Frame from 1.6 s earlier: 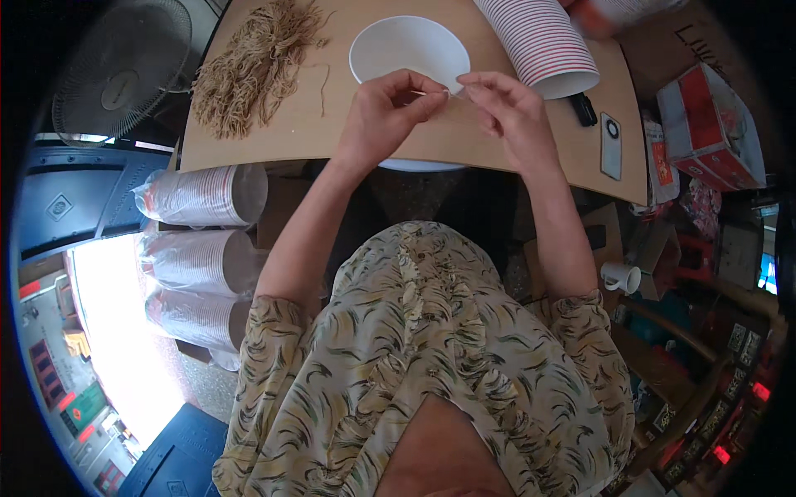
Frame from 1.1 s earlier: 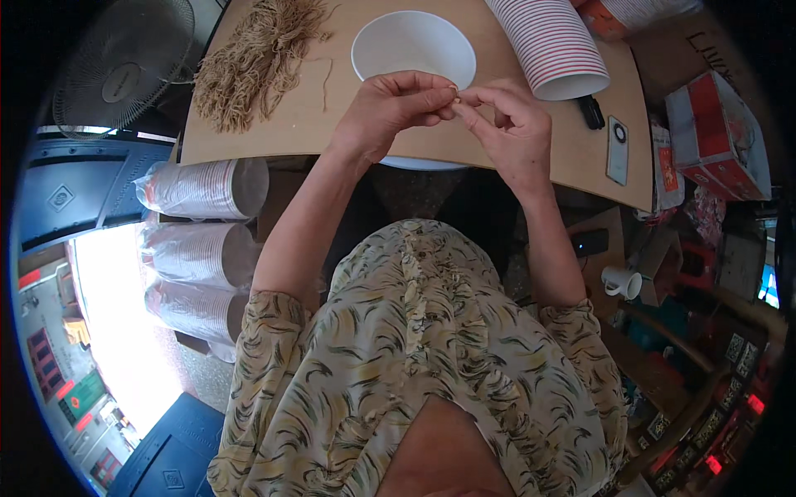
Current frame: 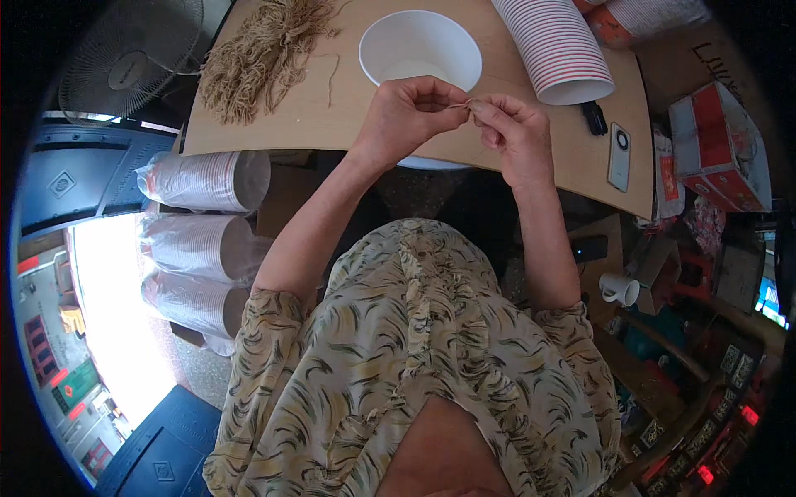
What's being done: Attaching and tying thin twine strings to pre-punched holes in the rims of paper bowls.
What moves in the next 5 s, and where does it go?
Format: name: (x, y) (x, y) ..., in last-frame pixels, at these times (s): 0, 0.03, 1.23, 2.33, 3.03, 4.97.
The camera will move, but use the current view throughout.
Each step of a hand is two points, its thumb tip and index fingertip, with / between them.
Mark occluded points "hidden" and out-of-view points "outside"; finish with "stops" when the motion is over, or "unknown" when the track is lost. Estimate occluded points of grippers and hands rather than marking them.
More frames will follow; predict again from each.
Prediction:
thin twine string: (465, 106) (465, 106) (459, 114) (466, 111) (480, 123) (562, 188)
left hand: (464, 114)/(464, 101) (464, 114)/(464, 101) (449, 106)/(452, 102) (454, 114)/(453, 92) (462, 117)/(473, 100) (386, 162)/(402, 132)
right hand: (478, 103)/(471, 105) (479, 103)/(472, 105) (470, 110)/(463, 101) (475, 104)/(465, 106) (498, 138)/(500, 139) (589, 174)/(574, 170)

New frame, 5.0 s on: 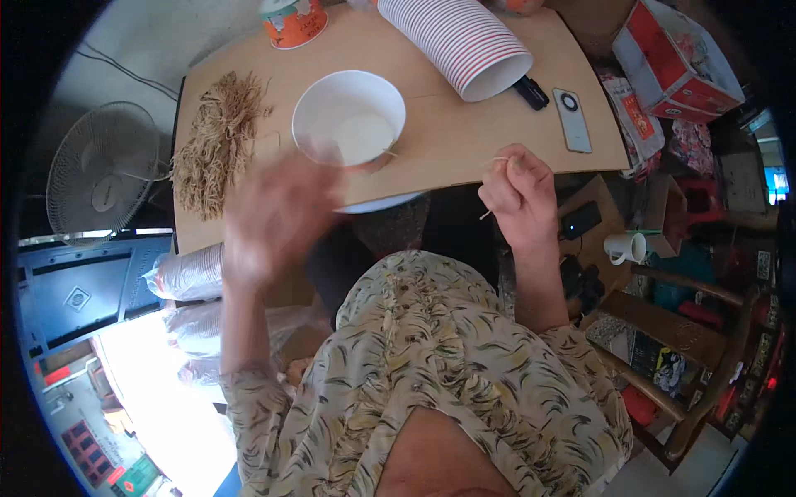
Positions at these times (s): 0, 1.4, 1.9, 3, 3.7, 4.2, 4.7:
orange paper bowl with white interior: (350, 119) (350, 119) (350, 119) (318, 120) (314, 128) (304, 140) (301, 144)
thin twine string: (490, 186) (376, 187) (376, 135) (344, 127) (354, 114) (302, 114) (316, 70)
left hand: (325, 224)/(324, 196) (379, 217)/(378, 208) (368, 208)/(366, 205) (308, 138)/(310, 126) (295, 140)/(294, 118) (298, 161)/(303, 144) (299, 183)/(305, 169)
right hand: (513, 161)/(496, 164) (373, 201)/(371, 179) (384, 208)/(387, 201) (350, 138)/(353, 132) (362, 90)/(365, 82) (325, 107)/(322, 101) (409, 15)/(397, 14)

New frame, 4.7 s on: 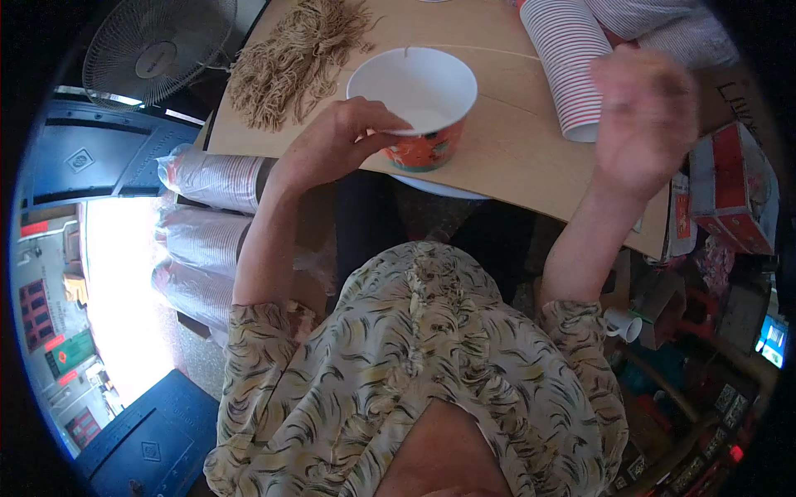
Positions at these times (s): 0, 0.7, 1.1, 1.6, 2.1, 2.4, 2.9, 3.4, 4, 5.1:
orange paper bowl with white interior: (417, 103) (416, 110) (415, 108) (417, 111) (414, 115) (432, 112) (460, 114) (438, 119) (424, 138) (466, 113)
thin twine string: (510, 53) (434, 124) (449, 77) (450, 80) (451, 78) (467, 81) (492, 90) (475, 96) (460, 162) (452, 120)
left hand: (389, 140)/(401, 128) (398, 126)/(402, 109) (409, 137)/(415, 122) (419, 149)/(426, 137) (435, 168)/(442, 154) (453, 165)/(453, 158) (458, 161)/(457, 158) (462, 162)/(471, 157) (445, 164)/(439, 153) (444, 106)/(446, 107)
right hand: (628, 77)/(620, 67) (434, 134)/(443, 135) (439, 140)/(447, 141) (445, 153)/(452, 154) (456, 166)/(462, 164) (461, 169)/(468, 168) (467, 176)/(472, 176) (481, 161)/(475, 180) (477, 199)/(480, 189) (471, 170)/(468, 159)

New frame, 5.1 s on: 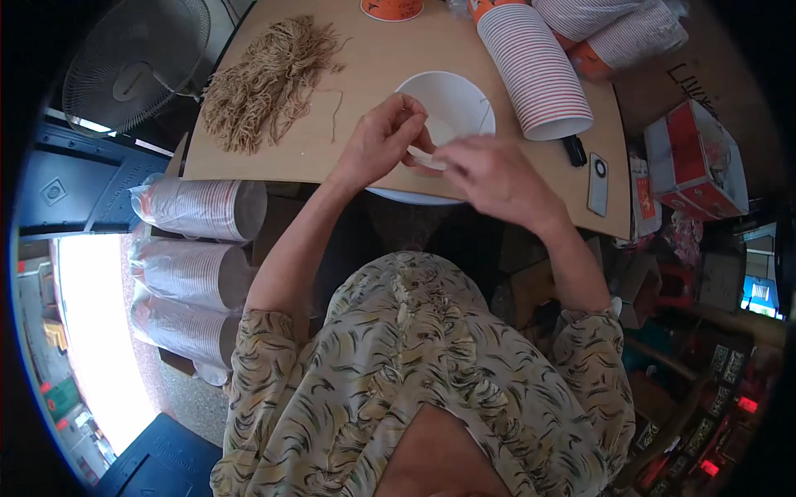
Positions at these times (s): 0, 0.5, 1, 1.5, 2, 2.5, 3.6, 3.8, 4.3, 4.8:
orange paper bowl with white interior: (445, 119) (464, 140) (451, 143) stops
thin twine string: (429, 128) (441, 121) (443, 130) (443, 135) (446, 141) (454, 137) (442, 131) (440, 133) (442, 135) (436, 137)
left hand: (422, 115)/(423, 117) (438, 114)/(448, 123) (439, 127)/(447, 135) (438, 127)/(444, 134) (433, 127)/(443, 140) (436, 143)/(441, 141) (430, 142)/(432, 131) (428, 144)/(432, 135) (420, 132)/(423, 128) (424, 137)/(428, 134)
right hand: (451, 172)/(447, 162) (451, 97)/(447, 86) (462, 130)/(446, 106) (460, 139)/(451, 127) (465, 134)/(459, 132) (469, 127)/(464, 130) (448, 128)/(444, 135) (446, 131)/(443, 137) (459, 125)/(456, 113) (441, 144)/(443, 136)

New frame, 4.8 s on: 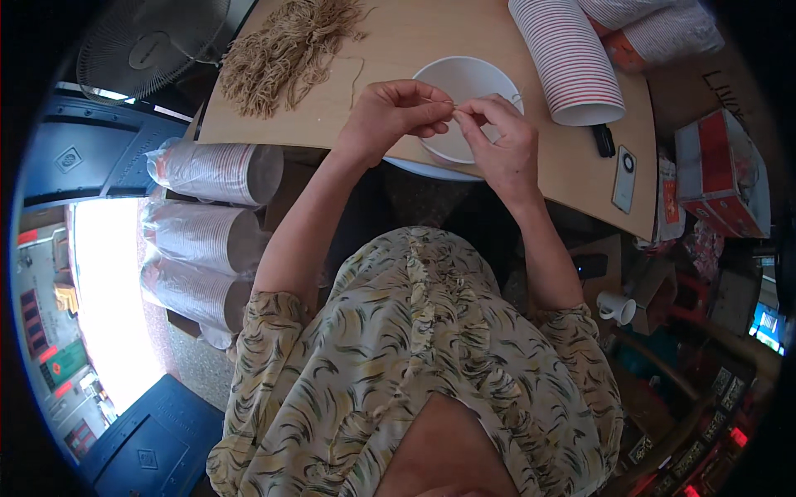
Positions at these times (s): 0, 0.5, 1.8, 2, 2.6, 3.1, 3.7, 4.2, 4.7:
thin twine string: (455, 107) (451, 110) (455, 113) (454, 114) (457, 124) (459, 122) (457, 118) (462, 113) (474, 109)
left hand: (442, 106)/(447, 104) (441, 108)/(444, 106) (447, 111)/(450, 106) (447, 113)/(448, 107) (448, 125)/(449, 117) stops
right hand: (460, 115)/(463, 107) (458, 115)/(459, 111) (462, 119)/(461, 110) (463, 118)/(461, 110) (464, 117)/(458, 116) (472, 108)/(464, 103) (464, 110)/(458, 108) (469, 109)/(463, 110) (482, 101)/(476, 105)

